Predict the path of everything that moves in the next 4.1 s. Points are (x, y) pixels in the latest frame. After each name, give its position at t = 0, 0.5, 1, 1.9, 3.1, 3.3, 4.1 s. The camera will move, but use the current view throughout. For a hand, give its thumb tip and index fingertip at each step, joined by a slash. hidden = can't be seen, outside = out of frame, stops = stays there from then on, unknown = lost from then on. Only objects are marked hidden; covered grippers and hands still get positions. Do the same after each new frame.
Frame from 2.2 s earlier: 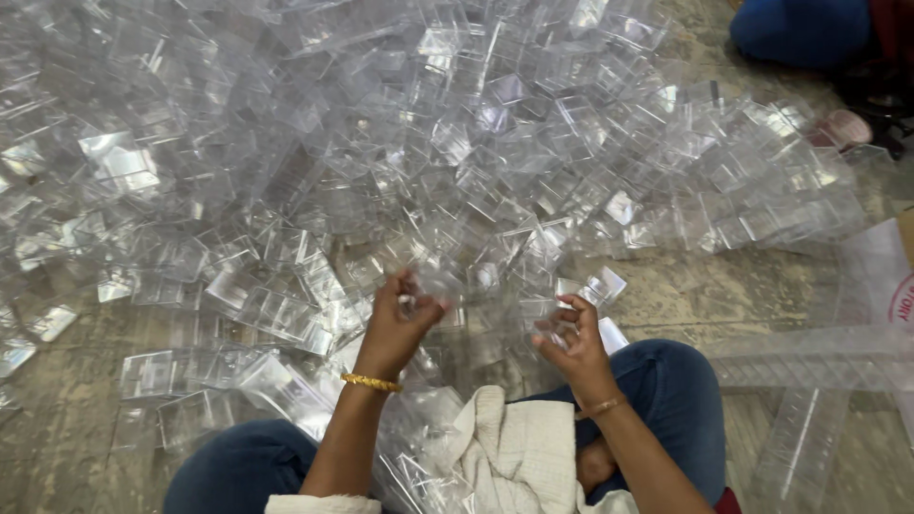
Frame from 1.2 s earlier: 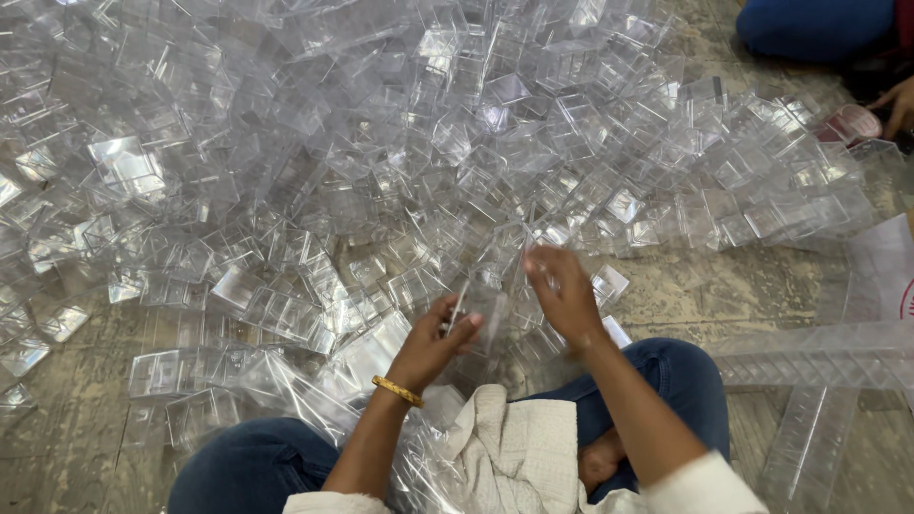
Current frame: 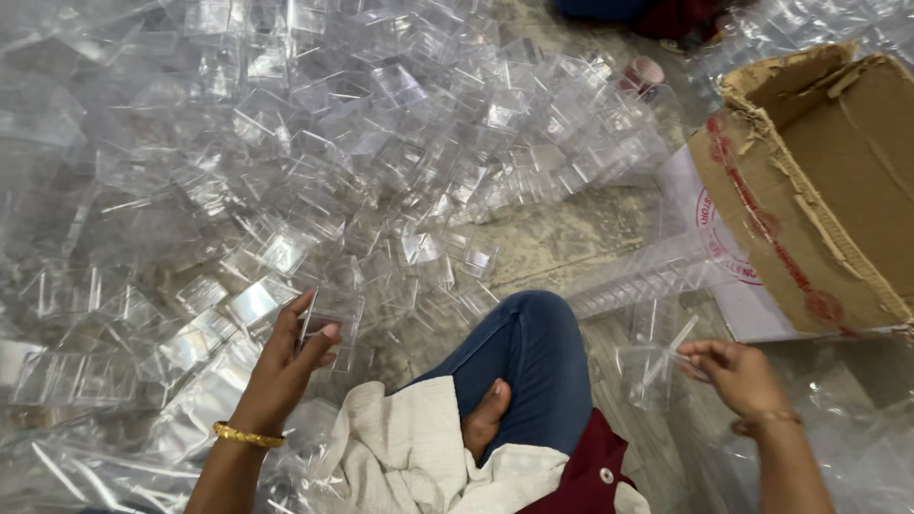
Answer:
short stack of clear plastic boxes: (333, 326) (335, 333) (362, 326) (343, 307) (332, 296) (331, 292) (361, 290)
clear plastic piece: (657, 368) (648, 336) stops
left hand: (329, 332)/(314, 295) (326, 321)/(329, 305) (349, 318)/(344, 301) (308, 302)/(340, 304) (300, 292)/(331, 279) (296, 294)/(313, 273) (365, 325)/(360, 291)
right hand: (697, 359)/(687, 351) (502, 307)/(504, 283) (435, 294)/(442, 262) (377, 286)/(374, 245) (361, 291)/(370, 254) (327, 335)/(346, 289) (389, 275)/(396, 250)

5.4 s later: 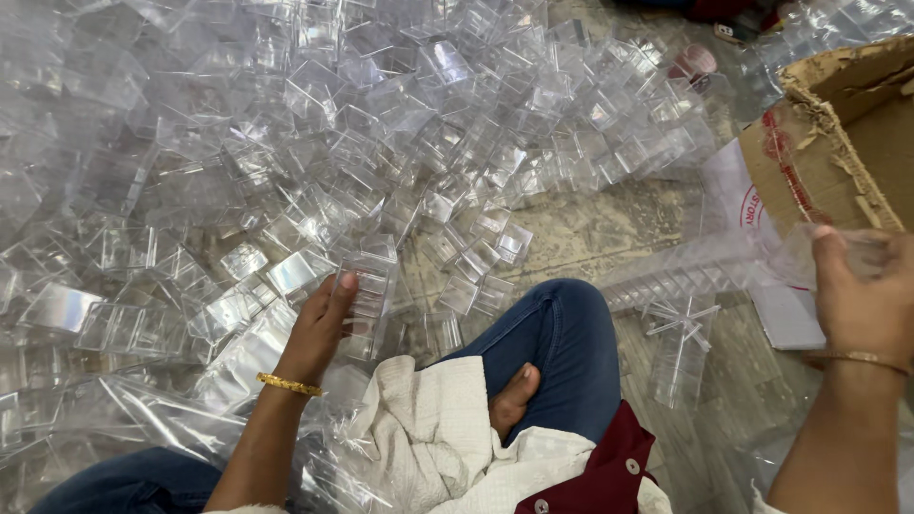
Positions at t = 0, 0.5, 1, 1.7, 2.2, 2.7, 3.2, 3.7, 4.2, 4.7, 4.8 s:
long stack of clear plastic boxes: (693, 271) (723, 267) (712, 267) (703, 263) (707, 262) (702, 258) (694, 266) stops
clear plastic box: (831, 257) (814, 247) hidden hidden hidden hidden hidden hidden hidden hidden hidden
clear plastic box: hidden hidden hidden hidden hidden hidden hidden (459, 235) (389, 265) hidden hidden
left hand: (348, 276)/(366, 278) (353, 275)/(371, 281) (354, 277)/(365, 276) (355, 277)/(372, 278) (356, 277)/(370, 280) (340, 264)/(351, 269) (334, 258)/(361, 280) (355, 268)/(371, 291) (364, 276)/(366, 267) (323, 262)/(373, 268) (323, 261)/(371, 269)
right hand: (830, 245)/(862, 246) (809, 216)/(812, 232) (777, 214)/(796, 224) (757, 211)/(780, 217) (753, 207)/(765, 223) (749, 209)/(770, 207) (576, 246)/(584, 207) (461, 257)/(462, 220) (424, 252)/(407, 253) (471, 307)/(465, 269) (463, 291)/(468, 251)

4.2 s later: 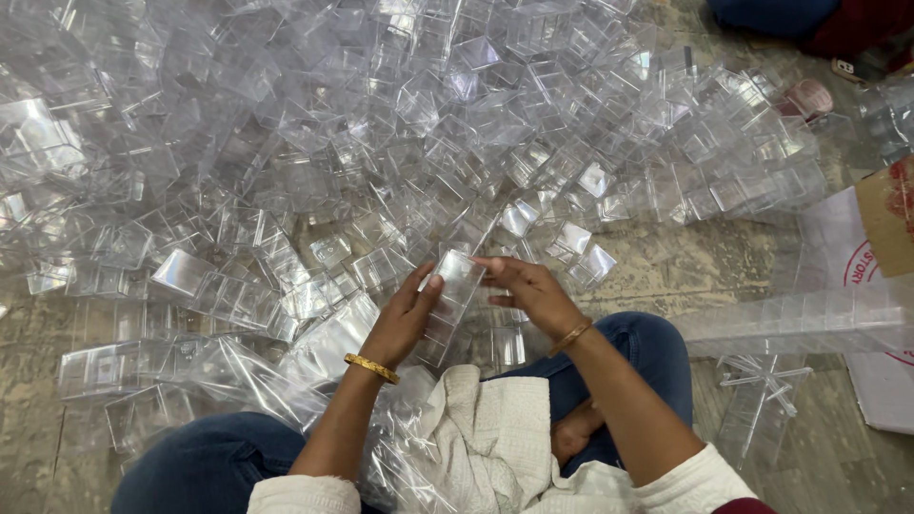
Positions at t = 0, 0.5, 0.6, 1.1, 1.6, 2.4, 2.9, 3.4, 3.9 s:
short stack of clear plastic boxes: (447, 307) (433, 286) (436, 288) (451, 302) (450, 281) (468, 293) (463, 291) (449, 277) (471, 285)
clear plastic box: hidden (519, 302) (528, 290) (476, 250) hidden hidden hidden hidden hidden
clear plastic box: hidden hidden hidden hidden (506, 287) (518, 235) hidden hidden hidden
clear plastic box: hidden hidden hidden hidden hidden hidden hidden (505, 276) (545, 227)
left hand: (438, 279)/(435, 270) (401, 260)/(443, 271) (401, 260)/(441, 272) (427, 270)/(448, 288) (458, 288)/(426, 257) (465, 298)/(452, 271) (451, 282)/(443, 264) (431, 267)/(422, 251) (458, 296)/(456, 264)
right hand: (498, 263)/(478, 262) (529, 323)/(527, 284) (524, 306)/(534, 267) (500, 282)/(501, 238) (499, 307)/(514, 272) (522, 237)/(521, 207) (518, 233)/(493, 219) (501, 308)/(508, 265) (580, 219)/(547, 209)

